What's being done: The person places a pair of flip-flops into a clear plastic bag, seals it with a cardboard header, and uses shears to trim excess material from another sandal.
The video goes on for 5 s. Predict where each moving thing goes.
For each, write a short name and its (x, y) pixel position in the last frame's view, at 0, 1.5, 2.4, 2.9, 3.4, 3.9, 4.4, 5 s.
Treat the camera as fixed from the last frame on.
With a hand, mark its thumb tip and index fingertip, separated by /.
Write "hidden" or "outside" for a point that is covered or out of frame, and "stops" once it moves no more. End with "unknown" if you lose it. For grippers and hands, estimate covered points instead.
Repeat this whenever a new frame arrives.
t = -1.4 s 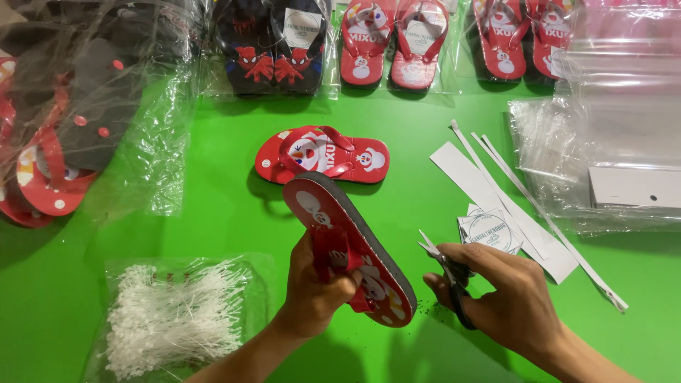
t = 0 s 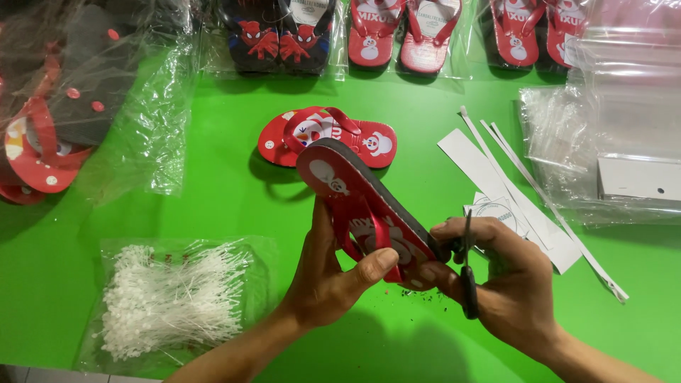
red cartoon flip-flop: (370, 215) (353, 231) (355, 232) (355, 233) (357, 233) (362, 232) (361, 232) (371, 236)
black-handled scissors: (467, 268) (479, 256) (478, 260) stops
left hand: (388, 255)/(360, 187) (384, 264)/(383, 234) (382, 264)/(383, 232) (378, 265)/(380, 235) (381, 269)/(386, 241) (384, 267)/(390, 239) (383, 268)/(387, 243) (391, 274)/(393, 259)
right hand: (428, 271)/(443, 234) (455, 277)/(466, 232) (455, 276)/(468, 244) (461, 272)/(474, 251) (459, 270)/(472, 256) (455, 273)/(467, 253) (461, 270)/(473, 258) (462, 275)/(471, 257)

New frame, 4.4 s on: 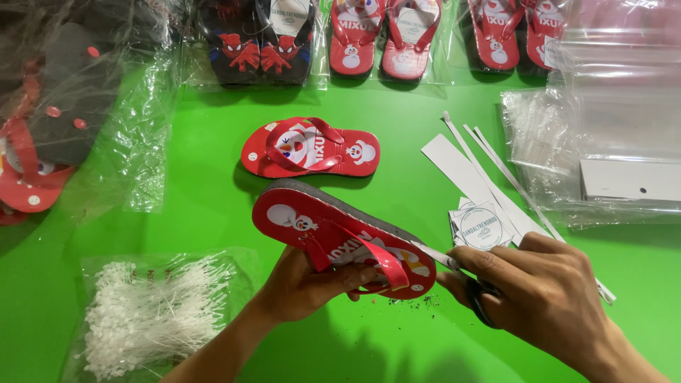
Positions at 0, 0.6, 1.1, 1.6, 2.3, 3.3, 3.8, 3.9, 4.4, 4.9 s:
red cartoon flip-flop: (344, 240) (354, 244) (378, 268) (393, 256) (385, 281) (401, 214) (376, 225) (370, 230) (366, 253) (383, 297)
black-handled scissors: (458, 270) (461, 269) (463, 258) (472, 247) (512, 230) (509, 206) (481, 243) (492, 241) (453, 258) (437, 264)
left hand: (367, 277)/(371, 251) (373, 282)/(376, 267) (380, 292)/(368, 300) (363, 293)/(381, 248) (355, 270)/(383, 242) (329, 228)/(352, 242) (314, 221)/(321, 203) (315, 226)/(324, 209) (332, 246)/(341, 231) (344, 251)/(356, 237)
right hand: (444, 276)/(455, 264) (447, 280)/(454, 262) (442, 292)/(427, 251) (441, 274)/(430, 243) (468, 260)/(467, 214) (471, 228)/(471, 204) (449, 269)/(456, 228) (459, 265)/(458, 221) (445, 281)/(429, 226) (423, 274)/(412, 243)

